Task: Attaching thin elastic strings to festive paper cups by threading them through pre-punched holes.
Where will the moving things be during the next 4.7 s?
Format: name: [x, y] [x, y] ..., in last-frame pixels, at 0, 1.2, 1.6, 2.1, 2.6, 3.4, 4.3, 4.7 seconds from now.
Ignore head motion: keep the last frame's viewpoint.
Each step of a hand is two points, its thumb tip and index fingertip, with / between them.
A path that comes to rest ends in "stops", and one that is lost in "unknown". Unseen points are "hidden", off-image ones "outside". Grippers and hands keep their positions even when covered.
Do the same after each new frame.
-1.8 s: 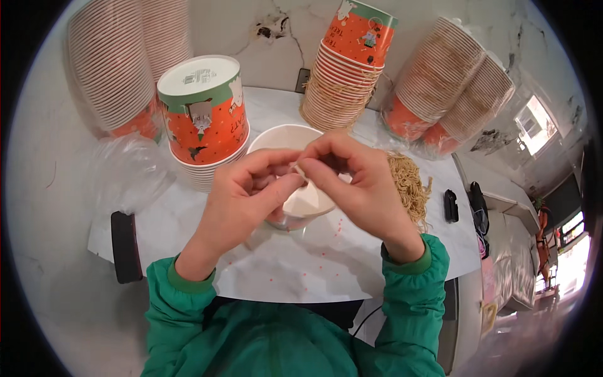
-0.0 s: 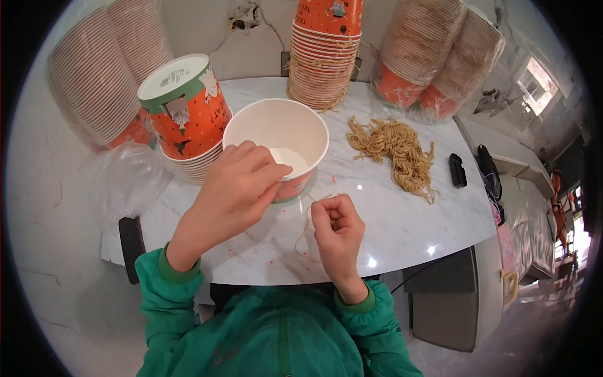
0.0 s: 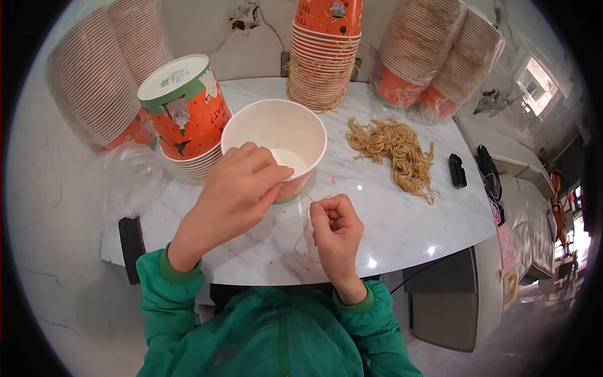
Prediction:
orange festive paper cup: [276, 150] [266, 154] [266, 156] [267, 158] [267, 159] [265, 157] [260, 156] [260, 156]
thin tan elastic string: [306, 224] [298, 224] [300, 227] [299, 226] [299, 223] [296, 220] [286, 204] [294, 207]
left hand: [272, 188]/[287, 172] [280, 189]/[294, 173] [280, 169]/[288, 164] [290, 183]/[288, 185] [274, 174]/[271, 173] [275, 175]/[284, 170] [259, 214]/[260, 207] [277, 225]/[278, 219]
right hand: [313, 206]/[317, 211] [297, 196]/[297, 201] [300, 189]/[297, 197] [300, 190]/[298, 195] [297, 190]/[294, 196] [296, 193]/[295, 192] [283, 214]/[273, 208] [289, 216]/[284, 207]

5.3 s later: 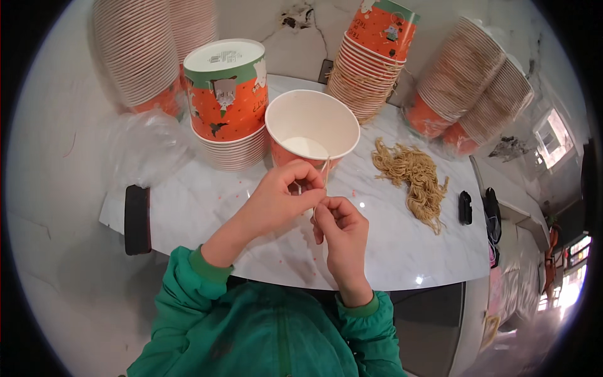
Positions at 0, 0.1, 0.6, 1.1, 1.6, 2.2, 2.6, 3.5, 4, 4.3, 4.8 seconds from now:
thin tan elastic string: [324, 186] [326, 181] [320, 171] [315, 173] [304, 171] [298, 163] [303, 169] [307, 173] [311, 178] [318, 186] [318, 188]
left hand: [321, 195]/[317, 191] [325, 198]/[319, 193] [308, 164]/[301, 164] [308, 172]/[304, 172] [297, 171]/[295, 170] [294, 174]/[293, 167] [291, 171]/[293, 163] [296, 176]/[297, 163] [300, 183]/[305, 168] [305, 184]/[311, 176] [319, 176]/[320, 173]
right hand: [317, 207]/[313, 206] [322, 204]/[319, 203] [349, 184]/[350, 179] [319, 183]/[318, 177] [310, 178]/[306, 169] [304, 165]/[304, 158] [308, 169]/[306, 167] [311, 187]/[307, 176] [310, 191]/[312, 183] [325, 196]/[321, 195] [325, 194]/[321, 194]

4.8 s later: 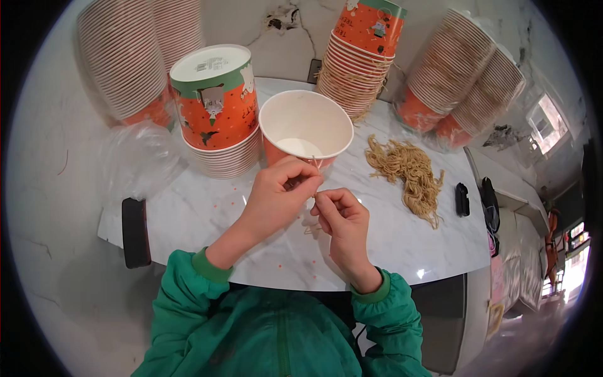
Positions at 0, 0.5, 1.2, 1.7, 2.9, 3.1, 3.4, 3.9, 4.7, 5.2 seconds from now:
orange festive paper cup: [305, 135] [313, 137] [312, 137] [311, 137] [313, 142] [314, 141] [304, 138] [323, 172] [315, 147] [315, 147]
thin tan elastic string: [315, 191] [312, 188] [318, 182] [318, 181] [326, 202] [330, 210] [292, 224] [335, 139] [354, 152] [361, 169]
left hand: [315, 179]/[316, 177] [308, 166]/[311, 170] [303, 182]/[308, 177] [313, 188]/[314, 185] [317, 219]/[335, 206] [315, 192]/[328, 182] [306, 174]/[316, 159] [293, 146]/[290, 117] [290, 183]/[294, 171] [316, 227]/[317, 232]
right hand: [322, 197]/[318, 197] [320, 196]/[315, 199] [321, 194]/[316, 198] [318, 197]/[313, 200] [333, 232]/[341, 217] [333, 241]/[334, 236] [298, 280]/[278, 274] [381, 158]/[378, 143] [363, 186]/[349, 190] [376, 179]/[365, 177]

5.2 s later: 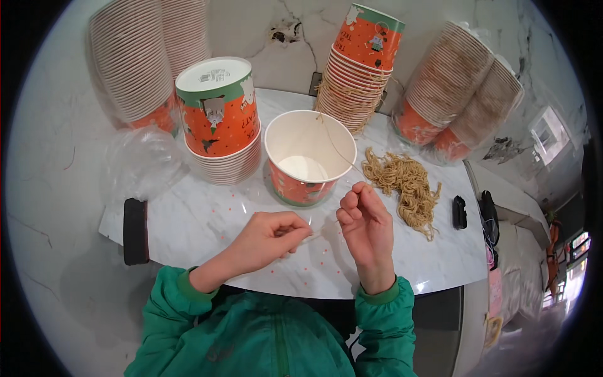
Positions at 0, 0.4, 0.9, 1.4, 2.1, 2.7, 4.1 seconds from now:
orange festive paper cup: [309, 157] [309, 157] [309, 157] [309, 157] [309, 157] [294, 161] [295, 162]
thin tan elastic string: [352, 179] [345, 172] [343, 183] [344, 173] [345, 169] [340, 159] [342, 173]
left hand: [307, 235]/[308, 240] [291, 233]/[292, 229] [283, 223]/[283, 218] [297, 225]/[297, 221] [288, 186]/[297, 176] [301, 192]/[313, 182] [316, 215]/[302, 227]
right hand: [367, 189]/[356, 187] [334, 217]/[343, 193] [316, 225]/[316, 221] [303, 231]/[300, 211] [314, 206]/[315, 209] [321, 198]/[323, 202] [333, 228]/[327, 219]

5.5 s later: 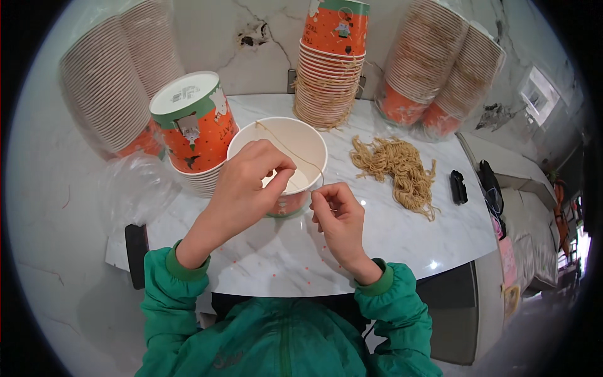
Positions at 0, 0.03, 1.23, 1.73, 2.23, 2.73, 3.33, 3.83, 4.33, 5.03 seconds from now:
thin tan elastic string: [313, 165] [313, 165] [320, 173] [320, 151] [320, 151] [323, 158] [318, 154] [307, 176] [319, 173] [308, 162]
left hand: [285, 174]/[285, 170] [285, 174]/[287, 169] [298, 186]/[294, 189] [285, 158]/[280, 159] [300, 209]/[293, 209] [324, 230]/[336, 215] [314, 217]/[316, 215] [306, 210]/[312, 207] [314, 221]/[322, 228] [296, 212]/[301, 202]
right hand: [313, 195]/[316, 198] [312, 195]/[316, 198] [307, 193]/[308, 194] [330, 188]/[323, 181] [356, 206]/[356, 199] [341, 225]/[339, 227] [332, 207]/[326, 196] [325, 214]/[326, 209] [331, 218]/[328, 212] [316, 211]/[319, 207]

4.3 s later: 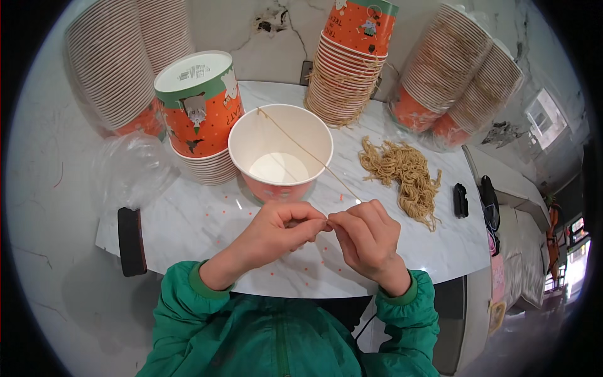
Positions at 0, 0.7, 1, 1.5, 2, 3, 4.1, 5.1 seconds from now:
thin tan elastic string: [330, 172] [319, 160] [318, 156] [318, 156] [319, 155] [319, 158] [321, 160] [317, 156]
left hand: [320, 222]/[327, 230] [302, 212]/[309, 202] [293, 186]/[298, 169] [294, 185]/[299, 177] [293, 168]/[300, 158] [303, 160]/[302, 162] [311, 203]/[305, 202] [291, 165]/[293, 159]
right hand: [337, 221]/[337, 215] [323, 212]/[327, 208] [316, 194]/[323, 192] [311, 188]/[320, 188] [309, 184]/[315, 182] [315, 193]/[317, 190] [322, 205]/[321, 191] [311, 185]/[315, 189]

